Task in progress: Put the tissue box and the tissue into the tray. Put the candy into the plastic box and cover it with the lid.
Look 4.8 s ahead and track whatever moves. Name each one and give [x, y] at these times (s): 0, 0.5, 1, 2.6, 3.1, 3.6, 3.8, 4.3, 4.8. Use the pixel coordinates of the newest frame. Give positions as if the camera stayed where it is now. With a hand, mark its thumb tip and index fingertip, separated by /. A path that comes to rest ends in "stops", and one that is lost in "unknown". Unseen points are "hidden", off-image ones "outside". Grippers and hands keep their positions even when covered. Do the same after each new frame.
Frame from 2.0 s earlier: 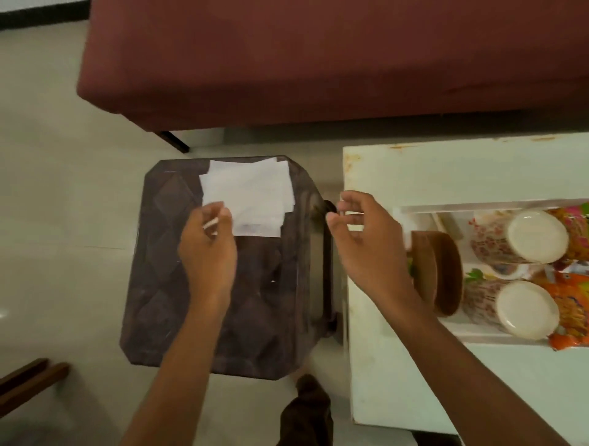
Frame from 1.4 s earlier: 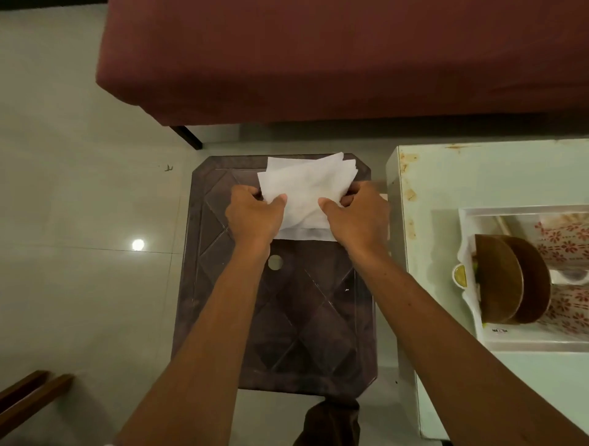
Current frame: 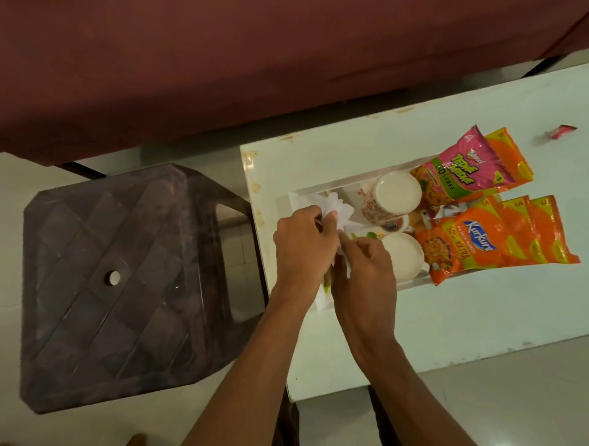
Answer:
brown wooden tissue holder: [334, 245] [334, 245] [334, 245] [362, 237] [420, 237] [500, 226] [498, 225] [490, 227] [502, 223]
stack of white tissues: [335, 219] [337, 241] [337, 241] [362, 230] [418, 233] [513, 219] [510, 218] [500, 221] [516, 216]
white serving tray: [382, 235] [382, 235] [382, 235] [422, 228] [501, 221] [557, 216] [555, 218] [543, 219] [547, 217]
left hand: [333, 205]/[327, 219] [302, 220]/[307, 234] [278, 297]/[280, 300] [317, 238]/[306, 229] [410, 227]/[411, 217] [460, 225]/[461, 215] [462, 224]/[457, 214] [455, 228]/[443, 220] [478, 214]/[459, 204]
right hand: [334, 260]/[340, 230] [350, 280]/[354, 263] outside [571, 187]/[549, 194] unknown

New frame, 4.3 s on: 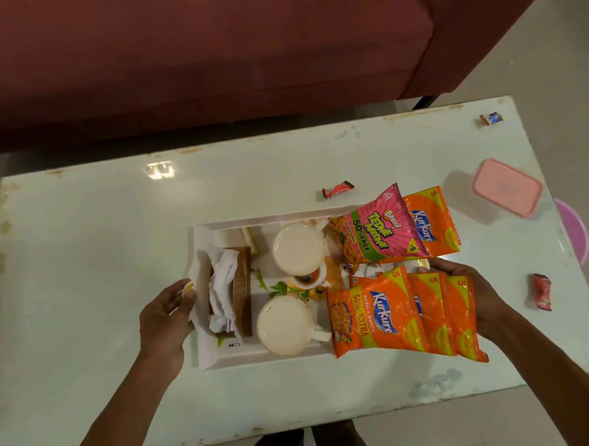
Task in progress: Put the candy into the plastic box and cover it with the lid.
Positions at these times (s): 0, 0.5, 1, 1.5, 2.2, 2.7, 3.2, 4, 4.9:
clear plastic box: [499, 197] [499, 197] [499, 197] [519, 196] outside outside outside [539, 297] [566, 338]
pink plastic lid: [507, 188] [507, 188] [507, 188] [533, 185] outside outside [495, 196] [499, 204] [499, 204]
red wrapped candy: [541, 292] [541, 292] [541, 292] [541, 292] [541, 292] [541, 292] [541, 292] [541, 284] [520, 293]
left hand: [193, 293]/[191, 281] [151, 292]/[147, 276] [512, 343]/[506, 319] [579, 293]/[562, 274] [568, 283]/[546, 252] [583, 302]/[540, 276] [571, 318]/[516, 287] [522, 284]/[490, 263] [519, 297]/[524, 286]
right hand: [432, 260]/[415, 267] [489, 278]/[483, 269] [534, 239]/[523, 161] [519, 235]/[515, 153] outside outside [484, 228]/[506, 165] [533, 280]/[563, 279] [530, 318]/[531, 275]

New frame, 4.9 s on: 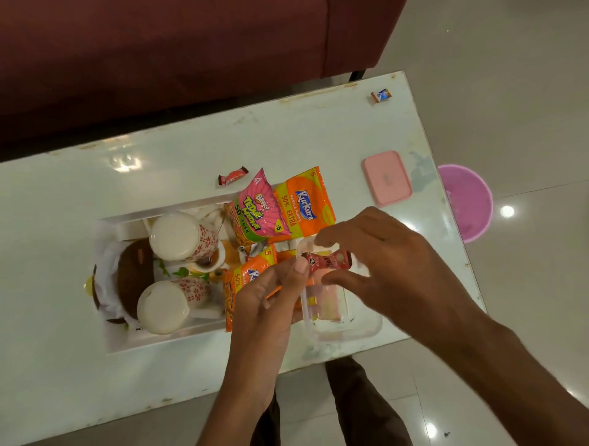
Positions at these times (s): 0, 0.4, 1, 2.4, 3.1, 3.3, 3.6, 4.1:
clear plastic box: [339, 296] [317, 250] [267, 226] [39, 307] [88, 284] [145, 273] [240, 274] [316, 267]
red wrapped candy: [328, 261] [309, 214] [250, 196] outside [16, 265] [83, 255] [203, 248] [296, 240]
blue wrapped candy: [381, 95] [381, 95] [366, 80] [46, 299] [92, 274] [148, 266] [238, 265] [312, 259]
red wrapped candy: [233, 176] [233, 176] [233, 176] [218, 171] [98, 294] [150, 288] [242, 288] [317, 279]
left hand: [303, 265]/[318, 255] [281, 234]/[292, 223] [242, 212]/[242, 208] outside/[33, 284] [40, 276]/[82, 253] [104, 267]/[123, 251] [193, 269]/[213, 244] [283, 257]/[276, 238]
right hand: [324, 282]/[321, 245] [397, 111]/[399, 103] [367, 90]/[365, 83] [224, 180]/[223, 165] [66, 340]/[76, 297] [237, 156]/[271, 150] [369, 182]/[397, 157] [368, 186]/[402, 153]

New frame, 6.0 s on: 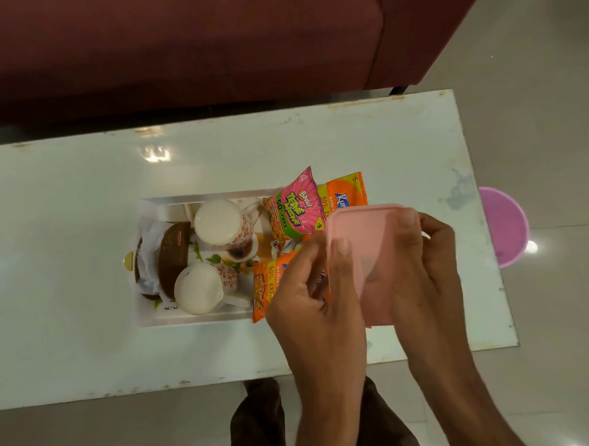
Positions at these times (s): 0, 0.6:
clear plastic box: [370, 271] [421, 231]
pink plastic lid: [370, 262] [423, 226]
left hand: [352, 237]/[350, 225] [360, 248]/[366, 234]
right hand: [416, 222]/[396, 216] [448, 210]/[442, 207]

